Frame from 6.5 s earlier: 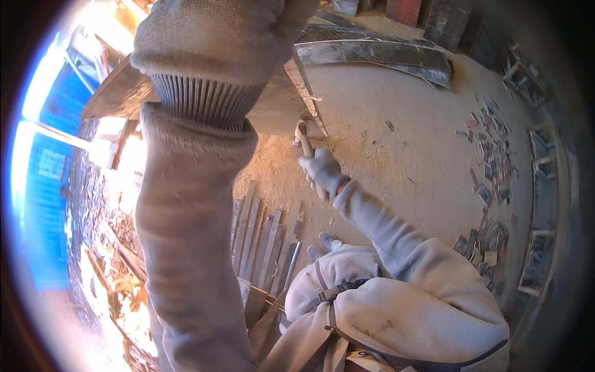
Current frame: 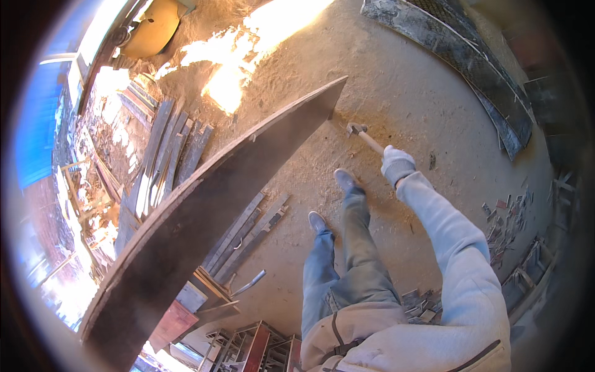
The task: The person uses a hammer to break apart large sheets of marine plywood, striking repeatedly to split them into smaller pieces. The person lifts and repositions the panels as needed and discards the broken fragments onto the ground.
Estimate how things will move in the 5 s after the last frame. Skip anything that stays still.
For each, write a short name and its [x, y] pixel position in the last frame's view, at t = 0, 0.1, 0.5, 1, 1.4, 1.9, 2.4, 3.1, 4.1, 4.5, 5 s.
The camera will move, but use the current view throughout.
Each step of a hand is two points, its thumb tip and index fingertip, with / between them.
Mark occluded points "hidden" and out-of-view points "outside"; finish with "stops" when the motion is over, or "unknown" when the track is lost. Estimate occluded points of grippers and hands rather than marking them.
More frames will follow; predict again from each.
claw hammer with wooden handle: [370, 140] [365, 141] [383, 126] [358, 129] [523, 80] [412, 120] [261, 351] [201, 339] [185, 335] [200, 324] [229, 302]
dark plywood sheet printed MARINEPLEX: hidden [211, 203] [260, 208] [261, 210] [297, 90] [421, 14] stops
long red plywood panel: [173, 324] [173, 324] [173, 324] [173, 324] [173, 324] [173, 324] [173, 324] [173, 324] [176, 344] [171, 335] [189, 314]
right hand: [385, 160]/[390, 157] [379, 161]/[385, 157] [371, 134]/[373, 153] [342, 151]/[344, 158] [506, 82]/[493, 84] [424, 146]/[433, 157] [276, 359]/[276, 349] [205, 344]/[208, 340] [191, 339]/[189, 335] [201, 328]/[203, 324] [215, 300]/[218, 300]

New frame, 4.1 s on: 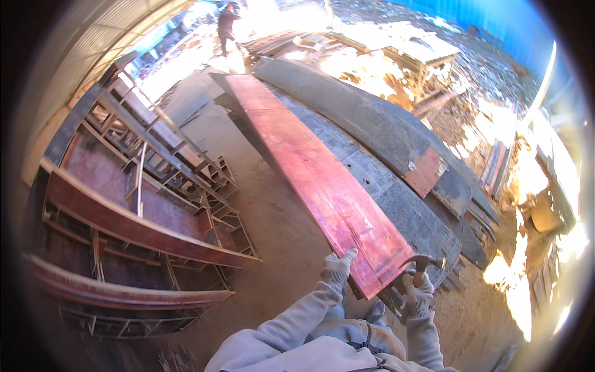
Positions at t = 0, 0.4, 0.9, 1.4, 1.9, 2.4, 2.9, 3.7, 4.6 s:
claw hammer with wooden handle: [419, 274] [439, 308] [433, 327] outside hidden hidden hidden outside [444, 349]
long red plywood panel: [311, 177] [340, 182] [356, 220] [411, 292] outside hidden hidden hidden hidden
left hand: [357, 247]/[351, 258] [437, 296]/[421, 301] [378, 314]/[359, 316] outside [449, 340]/[443, 333] unknown
right hand: [406, 278]/[409, 274] [432, 306]/[427, 304] [442, 316]/[430, 311] outside unknown

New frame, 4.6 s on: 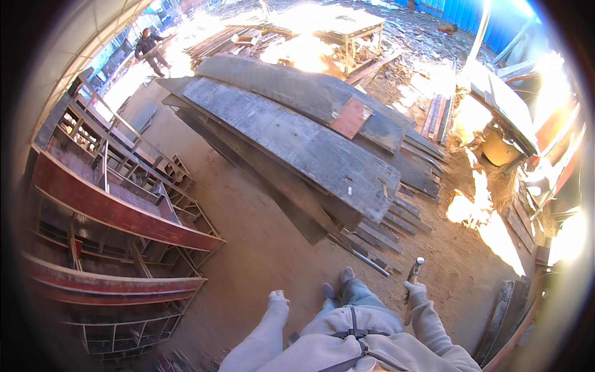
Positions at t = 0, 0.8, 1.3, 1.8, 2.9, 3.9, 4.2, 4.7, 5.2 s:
claw hammer with wooden handle: [414, 277] [349, 123] [341, 113] [341, 113] [306, 201] [313, 183] [316, 193] [318, 211] [316, 209]
long dusty dark gray plywood panel: [274, 84] [274, 84] [272, 85] [273, 88] [269, 152] [289, 169] [291, 171] [288, 170] [284, 163]
left hand: [280, 290]/[285, 293] [242, 247]/[246, 253] [234, 242]/[238, 246] [240, 222]/[242, 228] [280, 207]/[289, 214] [284, 204]/[289, 214] [286, 206]/[290, 217] [287, 203]/[295, 214] [288, 205]/[297, 215]
right hand: [405, 282]/[408, 288] [343, 128]/[348, 128] [340, 115]/[342, 111] [342, 114]/[344, 113] [303, 207]/[308, 202] [308, 189]/[319, 197] [307, 198]/[317, 202] [311, 216]/[318, 217] [313, 211]/[322, 216]

